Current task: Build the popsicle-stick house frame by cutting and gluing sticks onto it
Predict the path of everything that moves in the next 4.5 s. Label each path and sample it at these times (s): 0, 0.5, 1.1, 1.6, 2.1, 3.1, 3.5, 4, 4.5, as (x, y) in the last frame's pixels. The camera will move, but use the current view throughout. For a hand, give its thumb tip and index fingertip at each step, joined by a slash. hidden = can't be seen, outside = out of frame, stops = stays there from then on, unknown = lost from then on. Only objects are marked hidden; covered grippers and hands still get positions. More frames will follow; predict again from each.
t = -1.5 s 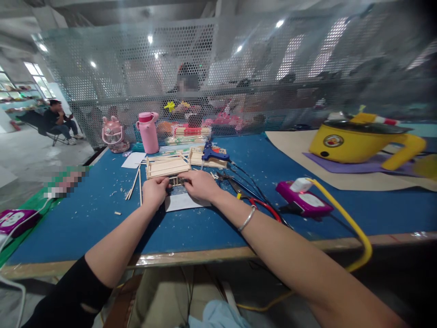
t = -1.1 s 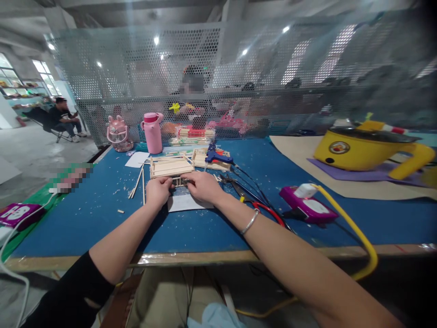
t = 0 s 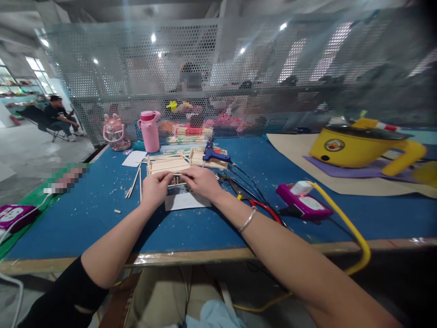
thin wooden stick: (176, 174) hidden hidden (174, 184) (176, 182) hidden hidden hidden hidden
left hand: (172, 174)/(174, 175) (173, 186)/(173, 186) (173, 184)/(173, 187) (167, 180)/(168, 182) (175, 179)/(175, 185) (168, 176)/(171, 180) stops
right hand: (182, 177)/(178, 174) (198, 159)/(193, 161) (195, 162)/(191, 165) (184, 180)/(178, 180) (182, 180)/(176, 178) (192, 174)/(187, 173) stops

